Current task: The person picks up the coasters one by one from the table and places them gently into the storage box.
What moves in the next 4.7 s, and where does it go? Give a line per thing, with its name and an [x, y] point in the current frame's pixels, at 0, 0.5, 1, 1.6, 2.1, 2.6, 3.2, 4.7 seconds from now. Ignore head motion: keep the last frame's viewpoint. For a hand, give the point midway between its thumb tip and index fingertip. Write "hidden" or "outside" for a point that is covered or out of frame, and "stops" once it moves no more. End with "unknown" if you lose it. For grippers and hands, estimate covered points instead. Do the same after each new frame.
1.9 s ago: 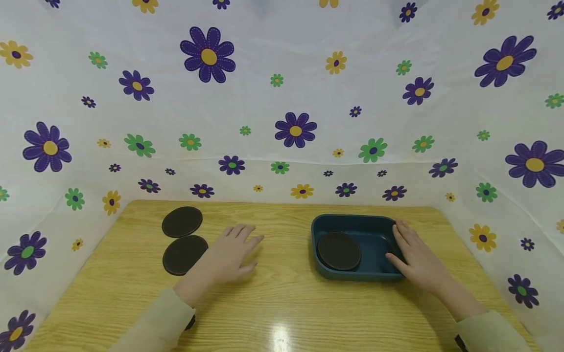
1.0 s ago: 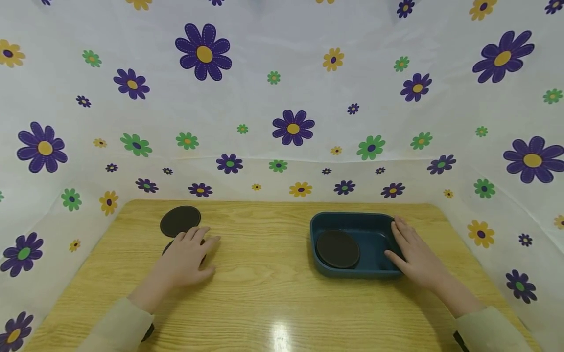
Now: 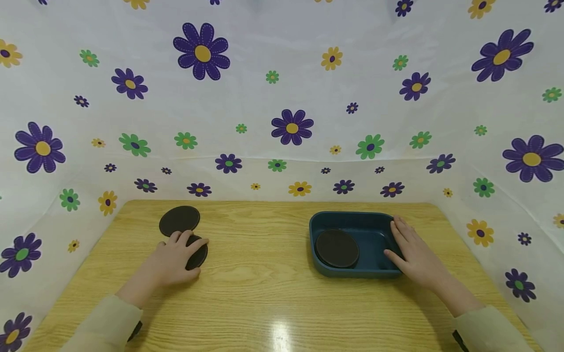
round black coaster: [186, 252] [188, 253] [197, 251] [216, 246] [235, 239] [256, 233] [287, 230] [338, 240]
left hand: [210, 251] [210, 253] [217, 250] [235, 248] [253, 241] [273, 237] [303, 235] [352, 246]

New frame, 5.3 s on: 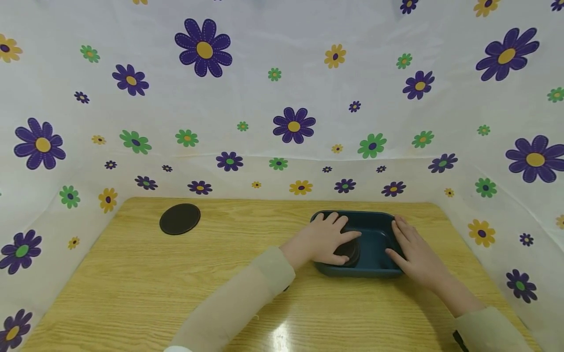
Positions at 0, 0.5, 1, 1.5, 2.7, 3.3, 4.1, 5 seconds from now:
left hand: [354, 244] [352, 244] [343, 240] [324, 230] [271, 226] [248, 223] [216, 219] [201, 213]

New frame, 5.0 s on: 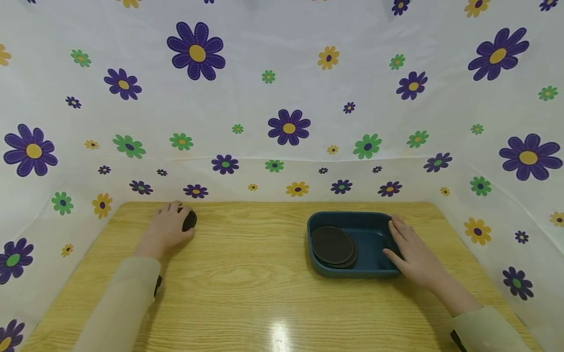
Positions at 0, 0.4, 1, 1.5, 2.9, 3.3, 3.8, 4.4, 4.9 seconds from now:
round black coaster: [177, 221] [177, 221] [178, 222] [179, 222] [222, 218] [242, 217] [271, 218] [303, 224] [324, 233]
left hand: [197, 217] [197, 216] [197, 217] [198, 218] [240, 218] [259, 217] [287, 220] [319, 228] [339, 236]

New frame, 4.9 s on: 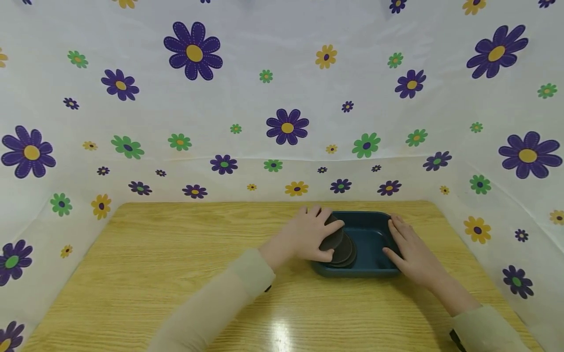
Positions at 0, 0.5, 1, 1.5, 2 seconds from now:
round black coaster: [323, 233] [336, 239] [334, 242] stops
left hand: [339, 236] [353, 239] [351, 242] [349, 243] [339, 241]

